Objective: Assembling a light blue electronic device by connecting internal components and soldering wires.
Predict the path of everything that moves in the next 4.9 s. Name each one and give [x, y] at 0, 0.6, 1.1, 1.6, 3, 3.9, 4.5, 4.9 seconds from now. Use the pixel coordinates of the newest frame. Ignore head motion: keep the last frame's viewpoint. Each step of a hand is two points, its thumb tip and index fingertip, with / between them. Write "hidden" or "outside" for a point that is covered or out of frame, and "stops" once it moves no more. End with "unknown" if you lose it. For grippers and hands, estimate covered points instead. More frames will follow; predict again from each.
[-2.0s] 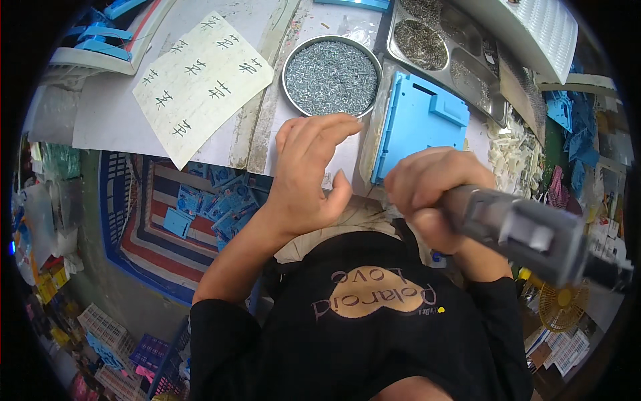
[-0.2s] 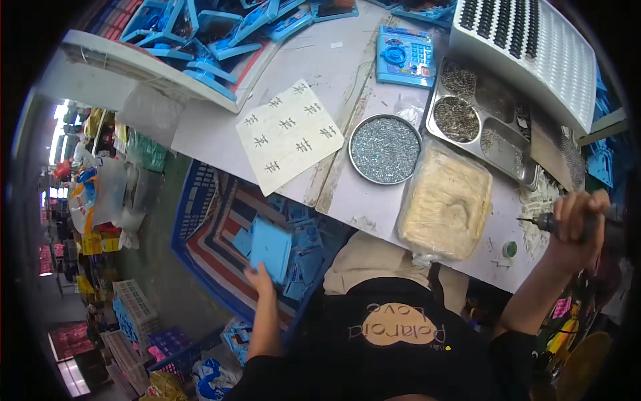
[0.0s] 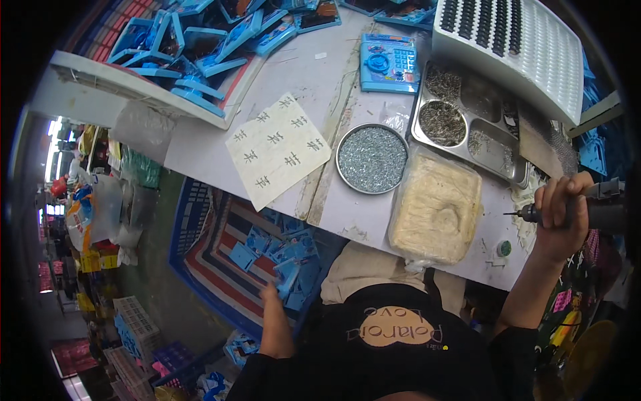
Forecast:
grey electric screwdriver: [579, 214] [548, 95] stops
light blue device panel with circuit board and wires: [389, 63] [392, 64] [449, 132] [446, 208] [438, 207] stops
left hand: [268, 279]/[261, 285] [377, 46]/[367, 55] [461, 121]/[448, 112] [411, 255]/[420, 244] [428, 269]/[444, 256] [431, 279]/[453, 267] [377, 269]/[376, 266] [386, 248]/[391, 236]
right hand: [583, 202]/[570, 186] [559, 199]/[596, 182] [435, 164]/[435, 108] [476, 232]/[470, 221] [436, 314]/[438, 299] [432, 316]/[440, 308] [399, 257]/[403, 243] [402, 252]/[408, 244]

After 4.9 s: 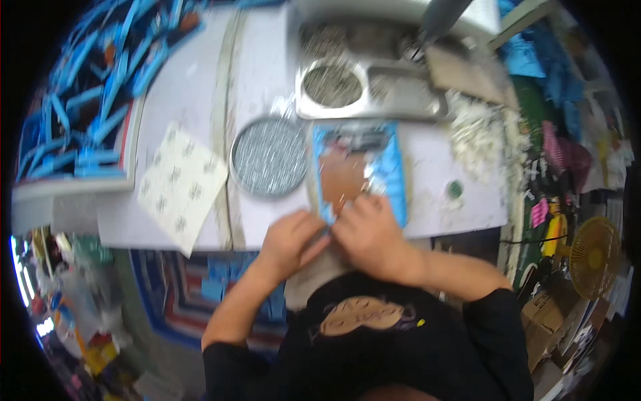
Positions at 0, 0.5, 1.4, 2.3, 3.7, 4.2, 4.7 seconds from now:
white plastic latch: hidden hidden hidden [461, 154] [432, 94] [451, 151] [433, 221]
left hand: [323, 240]/[323, 227] [329, 244]/[328, 233] [325, 241]/[327, 229] [340, 211]/[346, 196] [406, 90]/[399, 117] [384, 153]/[389, 156] [387, 209]/[391, 206]
right hand: [342, 238]/[343, 229] outside [387, 211]/[385, 204] [461, 156]/[466, 156] [421, 102]/[425, 92] [439, 171]/[442, 142] [440, 233]/[424, 209]

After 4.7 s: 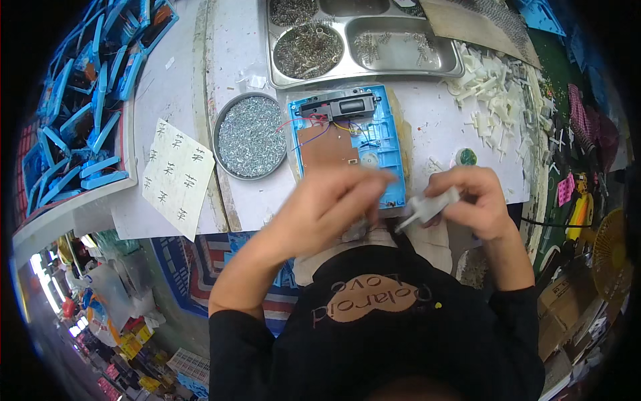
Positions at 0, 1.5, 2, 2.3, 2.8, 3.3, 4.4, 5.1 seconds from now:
white plastic latch: [431, 207] [381, 161] [372, 161] [381, 160] stops
small grey solenoid latch: hidden hidden hidden hidden [536, 121] [501, 146] [503, 155] [472, 159]
left hand: [378, 189]/[385, 183] [355, 154]/[349, 150] [353, 155]/[348, 153] [349, 165]/[349, 156] [395, 183]/[408, 164] [500, 131]/[486, 132] outside [405, 206]/[413, 201]
right hand: [443, 219]/[424, 188] [404, 171]/[396, 151] [388, 170]/[385, 156] [435, 158]/[438, 135] [526, 116]/[533, 109] [488, 157]/[499, 144] [493, 170]/[498, 143] [481, 169]/[470, 145]

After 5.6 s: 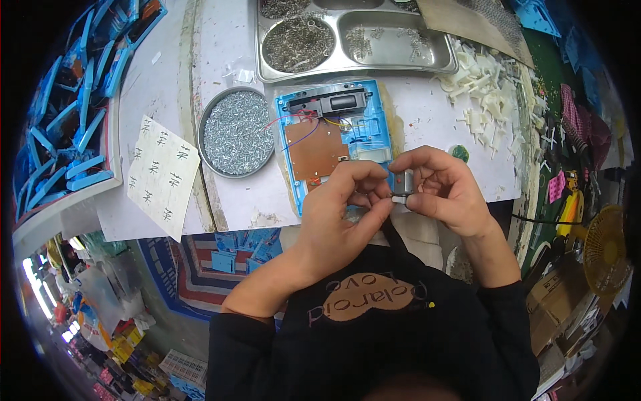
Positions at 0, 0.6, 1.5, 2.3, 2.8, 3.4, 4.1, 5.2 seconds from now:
small grey solenoid latch: [404, 185] [400, 192] [389, 188] [373, 125] stops
black soldering iron: hidden hidden hidden hidden hidden [592, 184] [459, 172] [444, 179]
left hand: [387, 204]/[380, 174] [374, 196]/[379, 186] [361, 199]/[356, 186] [338, 147]/[345, 136] [345, 126]/[347, 120] [356, 129]/[359, 123] [355, 135]/[358, 125] [354, 135]/[362, 123]
right hand: [405, 204]/[388, 164] [398, 205]/[397, 157] [405, 197]/[398, 183] [384, 131]/[379, 111] [390, 134]/[383, 111] [592, 183]/[586, 172] [449, 182]/[464, 161] [431, 184]/[442, 165]

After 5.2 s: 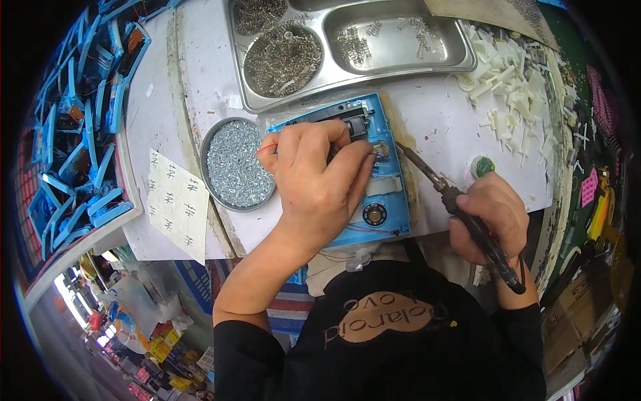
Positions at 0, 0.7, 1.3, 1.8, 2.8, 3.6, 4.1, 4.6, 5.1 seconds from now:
black soldering iron: [463, 209] [475, 202] [463, 212] [452, 214] [492, 216] [492, 216] [491, 213] [488, 203] [449, 177]
left hand: [360, 159]/[367, 147] [357, 162]/[360, 155] [364, 167]/[369, 160] unknown
right hand: [449, 211]/[460, 197] [463, 207]/[477, 187] [451, 217]/[462, 201] [442, 219]/[452, 205] [480, 223]/[500, 201] [480, 222]/[499, 202] [480, 221]/[497, 200] [479, 214]/[496, 187] [434, 202]/[448, 158]

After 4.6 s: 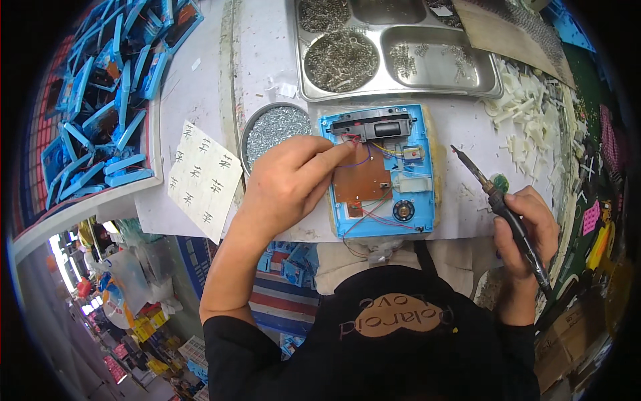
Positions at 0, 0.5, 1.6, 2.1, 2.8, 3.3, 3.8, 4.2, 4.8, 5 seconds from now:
black soldering iron: [503, 209] [476, 178] [417, 124] [411, 123] [465, 134] [459, 202] [448, 195] [452, 197] [452, 194] [448, 189]
left hand: [332, 169]/[349, 146] [356, 155]/[359, 141] [380, 150]/[379, 143] [380, 150]/[376, 145] [375, 152]/[367, 153] stops
right hand: [494, 219]/[510, 195] [461, 199]/[477, 162] [396, 145]/[394, 88] [393, 141]/[388, 89] [443, 153]/[447, 112] [449, 205]/[453, 186] [434, 197]/[434, 180] [440, 200]/[438, 186] [443, 194]/[441, 175] [440, 189]/[436, 171]

